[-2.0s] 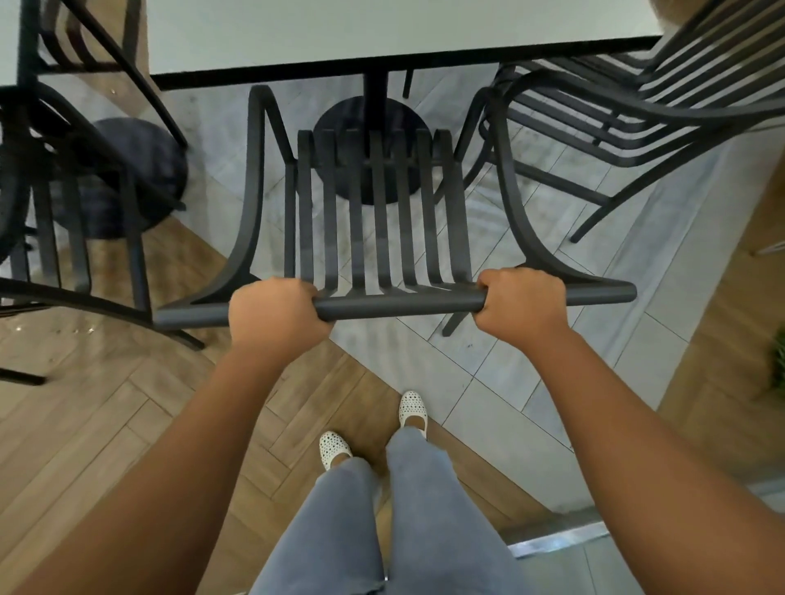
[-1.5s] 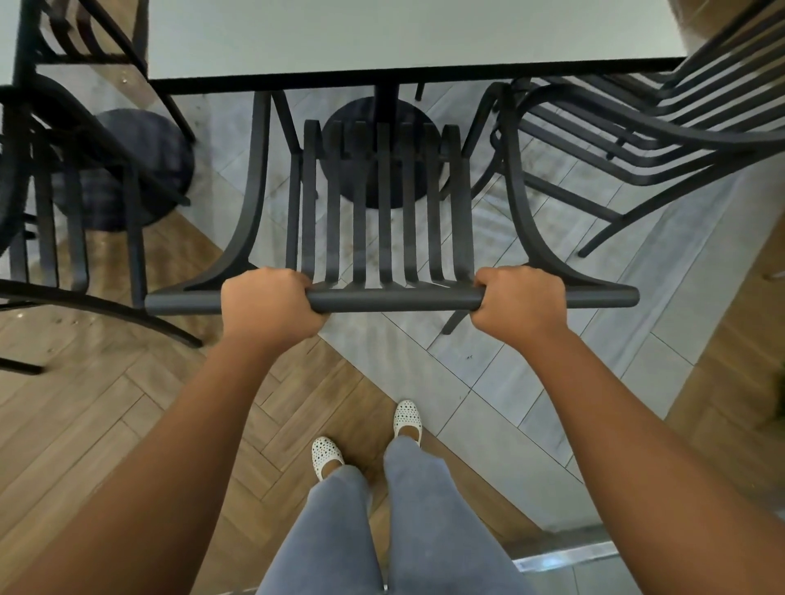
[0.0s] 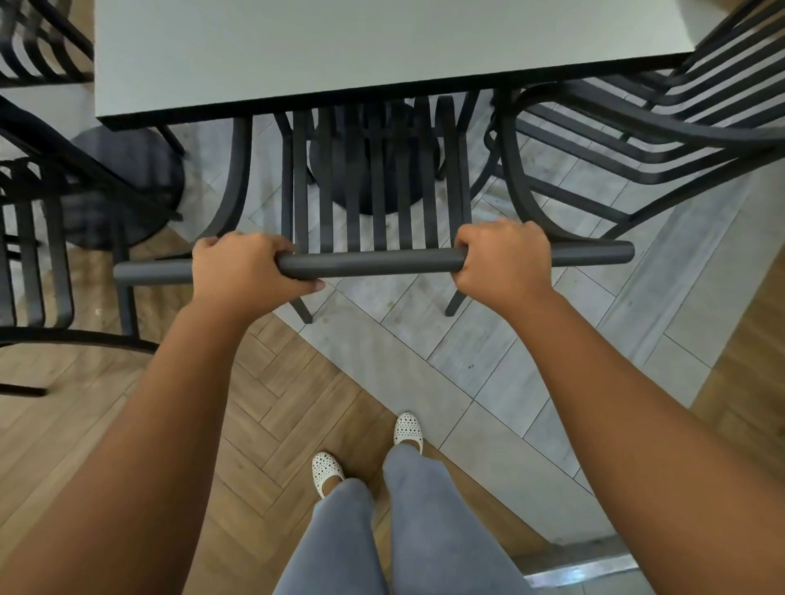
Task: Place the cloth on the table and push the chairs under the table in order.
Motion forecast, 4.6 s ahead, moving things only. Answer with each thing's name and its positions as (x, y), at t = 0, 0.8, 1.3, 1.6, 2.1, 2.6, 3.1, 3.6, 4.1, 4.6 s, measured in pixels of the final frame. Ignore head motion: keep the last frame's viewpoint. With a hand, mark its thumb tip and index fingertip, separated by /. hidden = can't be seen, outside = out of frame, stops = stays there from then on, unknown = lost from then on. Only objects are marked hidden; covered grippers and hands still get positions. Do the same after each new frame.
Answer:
dark slatted armchair: (377, 202) (357, 244) stops
left hand: (324, 276)/(296, 253) (557, 340)/(567, 273) (639, 346)/(661, 312) (667, 297)/(684, 259) (746, 231)/(719, 223) outside/(772, 178) outside outside outside outside
right hand: (460, 255)/(461, 249) (530, 341)/(566, 287) (618, 307)/(645, 273) (666, 278)/(697, 237) (757, 233)/(751, 233) outside outside outside outside outside

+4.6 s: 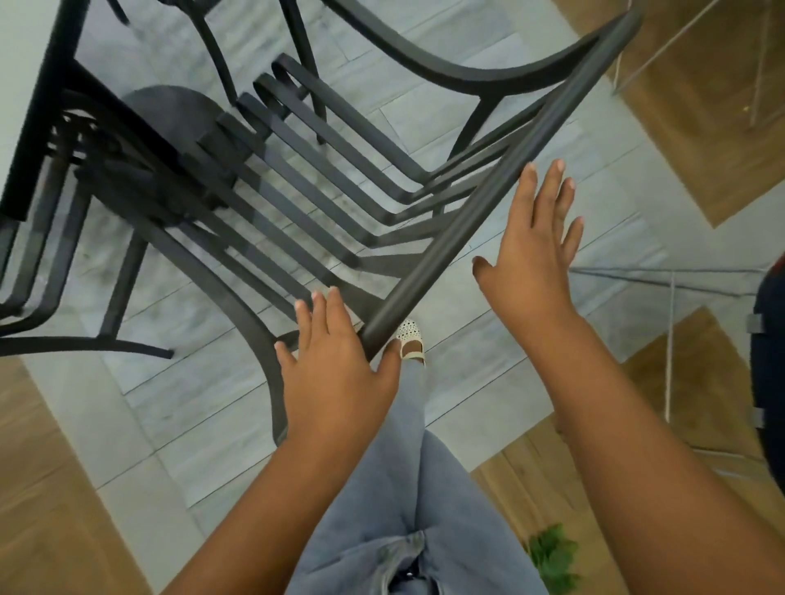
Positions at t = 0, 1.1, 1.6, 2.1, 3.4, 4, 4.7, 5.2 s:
dark slatted armchair: (356, 227) (346, 227) (340, 220) (341, 207) (335, 125) (322, 101) (311, 77) (299, 54)
left hand: (394, 328)/(331, 277) (409, 291)/(345, 269) (396, 300)/(384, 296) (412, 271)/(399, 271) (451, 84)/(433, 98) (429, 66)/(415, 81) (404, 35)/(396, 56) (384, 30)/(377, 48)
right hand: (478, 249)/(535, 161) (505, 169)/(459, 120) (512, 158)/(484, 170) (519, 115)/(476, 128) outside outside outside outside

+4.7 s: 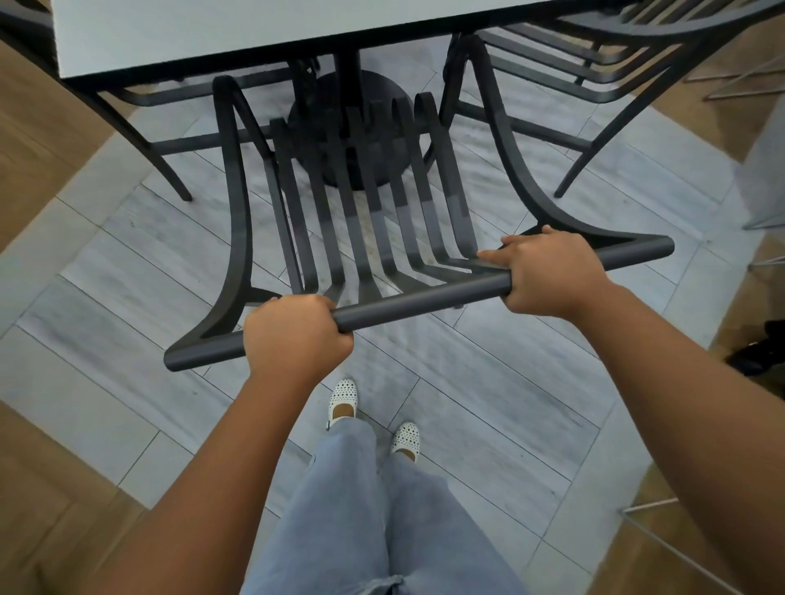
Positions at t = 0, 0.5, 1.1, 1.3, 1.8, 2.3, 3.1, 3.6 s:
dark slatted armchair: (374, 233) (385, 213) (382, 206) (381, 204) (381, 201) (383, 193) (412, 161) (454, 134)
left hand: (337, 318)/(332, 316) (337, 298)/(331, 296) (319, 281)/(313, 279) (317, 277)/(311, 274) (315, 276)/(309, 276) (310, 267)/(307, 268) (396, 273)/(360, 214) (562, 227)/(541, 179)
right hand: (494, 288)/(476, 256) (502, 260)/(470, 233) (486, 243)/(457, 218) (485, 242)/(454, 221) (486, 244)/(462, 230) (480, 236)/(459, 221) (448, 256)/(446, 187) (546, 229)/(545, 164)

